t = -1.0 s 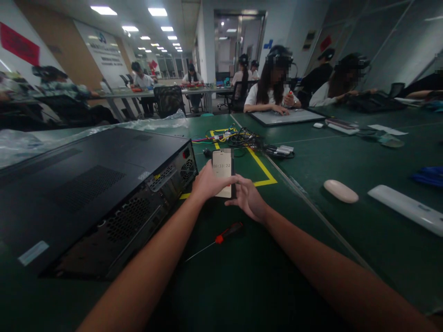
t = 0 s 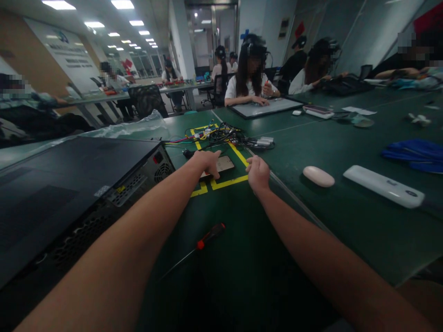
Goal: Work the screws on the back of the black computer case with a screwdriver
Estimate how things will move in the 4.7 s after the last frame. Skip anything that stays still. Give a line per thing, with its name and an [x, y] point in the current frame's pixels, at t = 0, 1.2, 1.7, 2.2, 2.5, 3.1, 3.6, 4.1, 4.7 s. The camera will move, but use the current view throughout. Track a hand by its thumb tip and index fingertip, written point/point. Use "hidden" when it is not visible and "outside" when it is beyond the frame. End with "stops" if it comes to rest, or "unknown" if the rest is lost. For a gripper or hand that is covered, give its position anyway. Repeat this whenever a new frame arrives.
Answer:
red and black screwdriver: [199, 246] [194, 237] [162, 209] [158, 210] [156, 211] stops
black computer case: [73, 207] [69, 216] [53, 217] [58, 217] [59, 218] [55, 219] [55, 219] [55, 221] [61, 217]
left hand: [218, 179]/[224, 151] [139, 157]/[142, 135] [157, 152]/[165, 147] [155, 153]/[166, 143] [154, 151]/[163, 142] [156, 154]/[162, 142] [157, 152]/[167, 140] [157, 152]/[166, 140] [157, 153]/[163, 139]
right hand: [254, 152]/[248, 162] [197, 241]/[196, 238] [164, 216]/[165, 211] [167, 215]/[161, 212] [165, 215]/[160, 212] [165, 216]/[159, 213] [160, 216]/[158, 208] [164, 215]/[160, 210] [160, 217]/[158, 211]

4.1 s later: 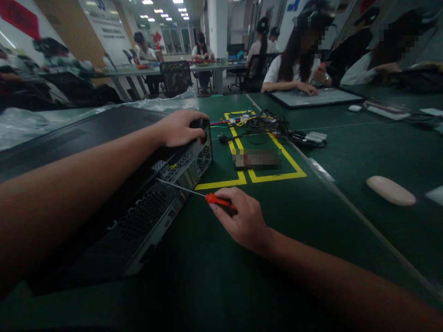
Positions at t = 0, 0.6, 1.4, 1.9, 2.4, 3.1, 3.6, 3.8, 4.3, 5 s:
black computer case: [105, 186] [111, 184] [113, 185] stops

